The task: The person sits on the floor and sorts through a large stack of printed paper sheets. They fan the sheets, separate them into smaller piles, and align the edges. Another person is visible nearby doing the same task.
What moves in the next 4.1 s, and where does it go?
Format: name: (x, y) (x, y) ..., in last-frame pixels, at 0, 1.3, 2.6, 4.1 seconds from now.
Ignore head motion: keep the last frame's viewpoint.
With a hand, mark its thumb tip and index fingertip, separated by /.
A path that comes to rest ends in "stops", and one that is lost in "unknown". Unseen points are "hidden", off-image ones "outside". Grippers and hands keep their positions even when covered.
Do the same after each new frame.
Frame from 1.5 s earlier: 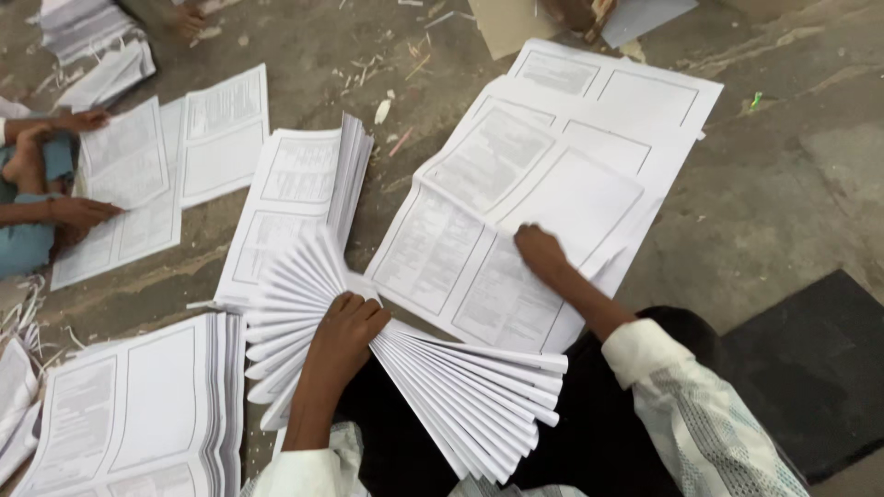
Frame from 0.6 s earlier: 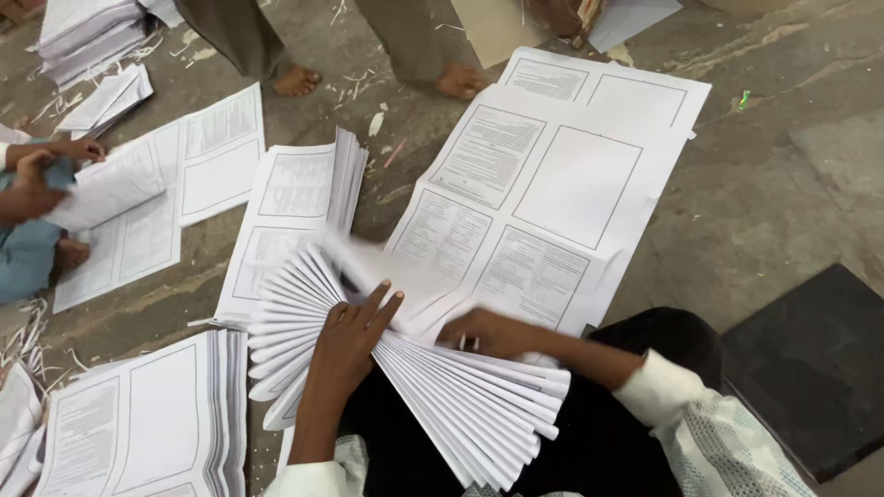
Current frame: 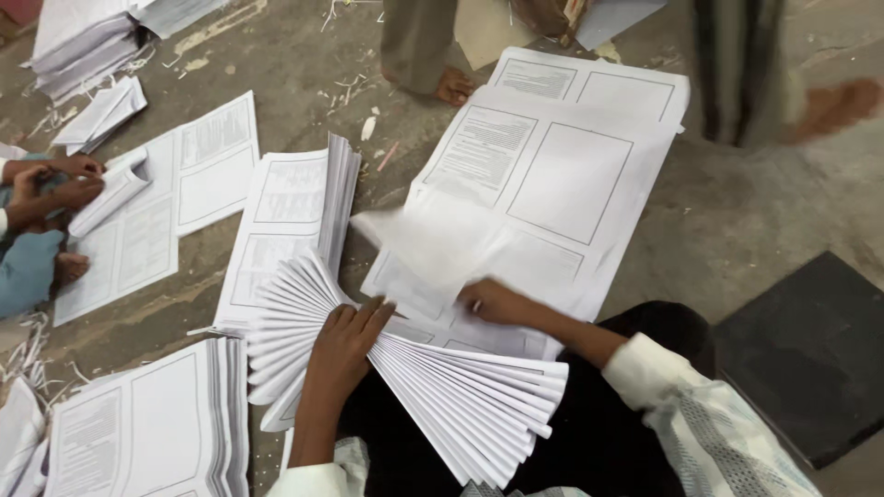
bundle of folded printed sheets: (394, 359) (387, 352) (384, 344) (390, 335)
left hand: (358, 342)/(384, 308) (359, 332)/(372, 323) (358, 329)/(370, 320) (367, 316)/(377, 310)
right hand: (470, 315)/(460, 310) (512, 249)/(511, 243) (479, 305)/(473, 290) (447, 274)/(430, 246)

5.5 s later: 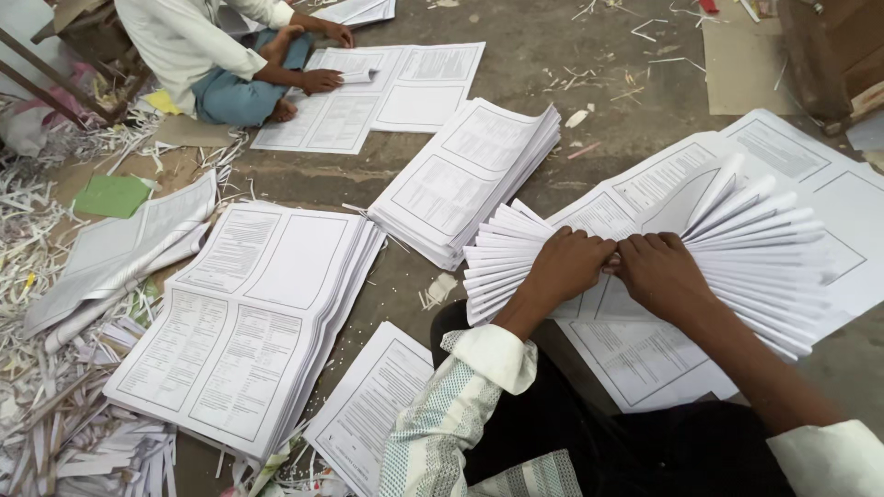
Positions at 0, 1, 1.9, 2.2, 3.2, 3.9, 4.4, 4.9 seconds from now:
bundle of folded printed sheets: (642, 262) (636, 327) (626, 271) (620, 275) (654, 193) (711, 301) (665, 282) (693, 269)
left hand: (600, 263)/(602, 256) (497, 270)/(504, 262) (568, 296)/(552, 296) (564, 307)/(551, 308) (571, 272)/(555, 264) (596, 281)/(592, 269) (589, 296)/(579, 278) (594, 298)/(587, 286)
right hand: (611, 269)/(626, 259) (797, 341)/(775, 312) (698, 337)/(715, 343) (677, 333)/(696, 354) (704, 314)/(722, 304) (802, 325)/(814, 313) (739, 331)/(746, 324) (752, 329)/(757, 322)

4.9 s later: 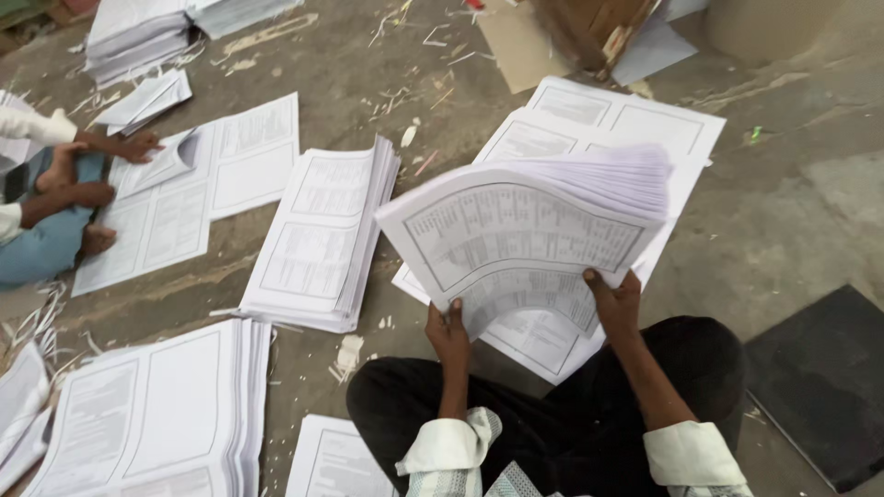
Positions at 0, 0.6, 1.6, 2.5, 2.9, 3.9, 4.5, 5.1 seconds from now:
bundle of folded printed sheets: (525, 242) (545, 254) (523, 243) (490, 263) (491, 265) (500, 260) (503, 266) (497, 260)
left hand: (459, 301)/(451, 292) (414, 251)/(391, 225) (446, 289)/(432, 275) (438, 294)/(428, 293) stops
right hand: (585, 274)/(588, 265) (578, 284)/(588, 268) (571, 284)/(577, 269) (494, 333)/(492, 286) (505, 209)/(509, 170) (540, 402)/(497, 355) (513, 244)/(504, 204) (540, 394)/(498, 357)

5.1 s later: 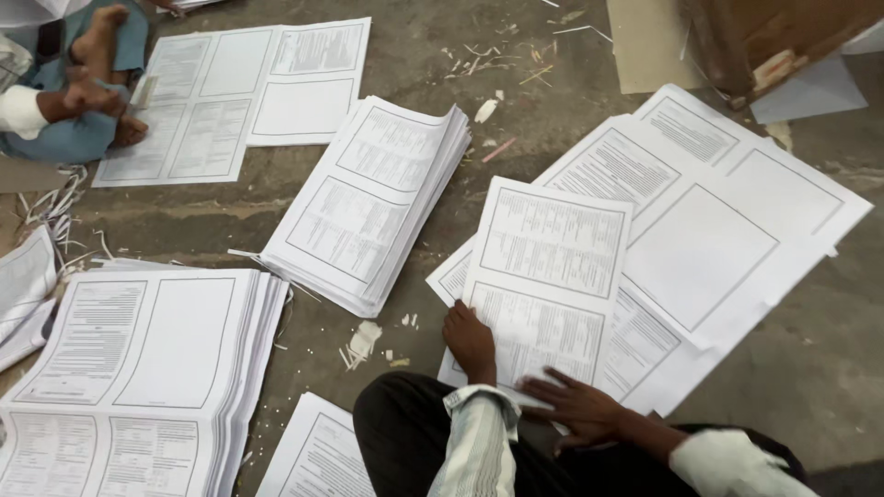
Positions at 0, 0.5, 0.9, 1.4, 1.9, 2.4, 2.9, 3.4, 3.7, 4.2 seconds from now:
bundle of folded printed sheets: (543, 293) (539, 297) (545, 296) (556, 277) (391, 124) (357, 194) stops
left hand: (470, 310)/(459, 305) (470, 323)/(452, 320) (466, 338)/(468, 333) (411, 329)/(441, 309) (460, 313)/(488, 314) (474, 298)/(504, 311) (489, 312)/(498, 310) (478, 317)/(482, 315) (475, 319)/(480, 319) (490, 316)/(496, 321)
right hand: (552, 452)/(519, 405) (562, 377)/(577, 326) (610, 362)/(630, 360) (598, 374)/(602, 352) (417, 202)/(431, 194) (377, 239)/(405, 230) (499, 293)/(495, 280) (719, 274)/(726, 274) (690, 245)/(691, 242) (637, 270)/(637, 273)

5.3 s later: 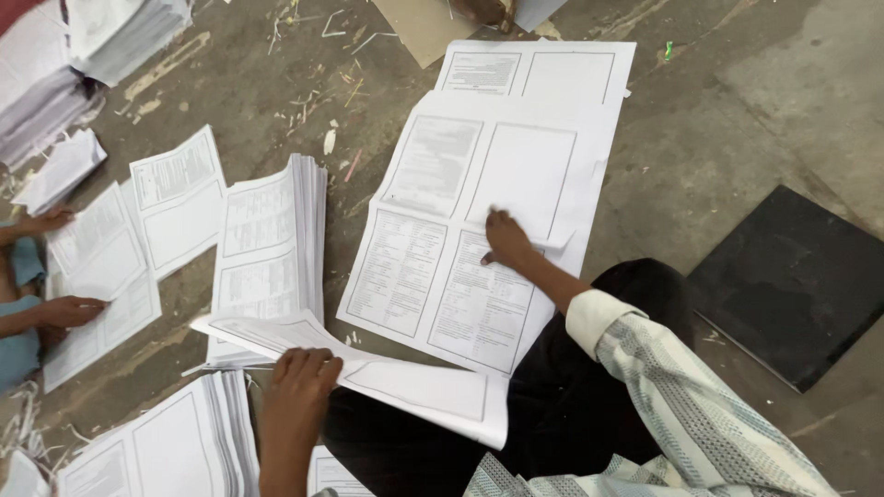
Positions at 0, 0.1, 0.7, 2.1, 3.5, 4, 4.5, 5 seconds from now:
bundle of folded printed sheets: (359, 370) (362, 371) (360, 376) (387, 377) (372, 368) stops
left hand: (323, 376)/(335, 357) (330, 375)/(341, 348) (316, 369)/(327, 357) (323, 348)/(338, 334) (328, 343)/(339, 321) (318, 339)/(329, 327) stops
right hand: (478, 250)/(479, 222) (476, 251)/(471, 239) (468, 259)/(470, 239) (423, 306)/(414, 295) (455, 270)/(447, 262) (468, 257)/(475, 235) (453, 245)/(459, 230) (454, 256)/(470, 217)

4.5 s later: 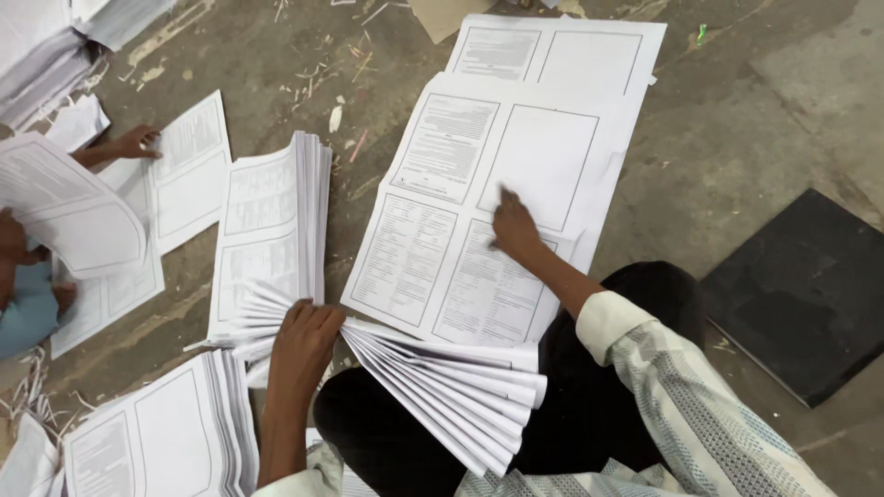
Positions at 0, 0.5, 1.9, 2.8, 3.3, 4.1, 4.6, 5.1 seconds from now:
left hand: (327, 324)/(338, 315) (331, 320)/(342, 312) (329, 320)/(344, 292) (332, 315)/(343, 305) (339, 320)/(346, 307) (337, 321)/(352, 303) (334, 327)/(353, 302) (332, 334)/(347, 321)
right hand: (471, 226)/(478, 210) (471, 237)/(490, 197) (429, 330)/(419, 329) (470, 242)/(470, 240) (490, 236)/(486, 233) (433, 311)/(422, 312) (442, 305)/(435, 287) (500, 231)/(501, 221)

